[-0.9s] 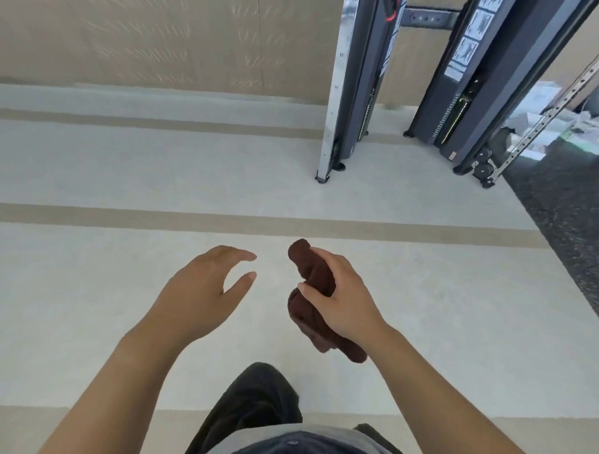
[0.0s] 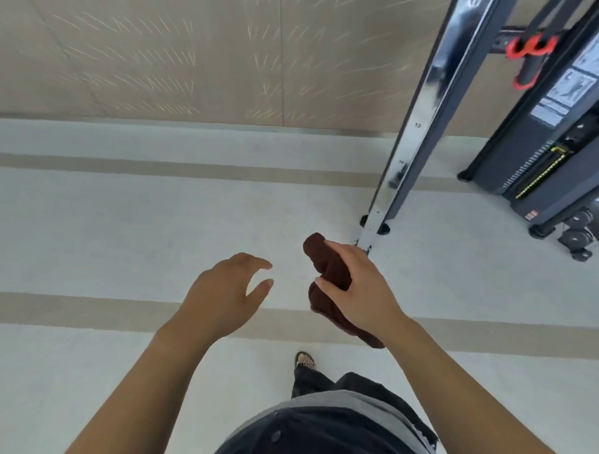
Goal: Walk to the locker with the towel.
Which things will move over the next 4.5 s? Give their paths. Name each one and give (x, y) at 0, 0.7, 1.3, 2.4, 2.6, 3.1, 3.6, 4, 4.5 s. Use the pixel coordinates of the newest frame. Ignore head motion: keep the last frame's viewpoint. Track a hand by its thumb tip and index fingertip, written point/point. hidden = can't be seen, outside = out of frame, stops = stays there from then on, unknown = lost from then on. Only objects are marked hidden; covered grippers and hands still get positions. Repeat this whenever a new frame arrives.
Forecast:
dark brown towel: (332, 283) (146, 111) (73, 57) outside outside outside outside outside outside
left hand: (271, 278)/(273, 263) (97, 112)/(101, 113) (35, 59)/(39, 63) outside outside outside outside outside outside
right hand: (319, 277)/(323, 240) (136, 110)/(133, 94) (64, 56)/(63, 47) outside outside outside outside outside outside

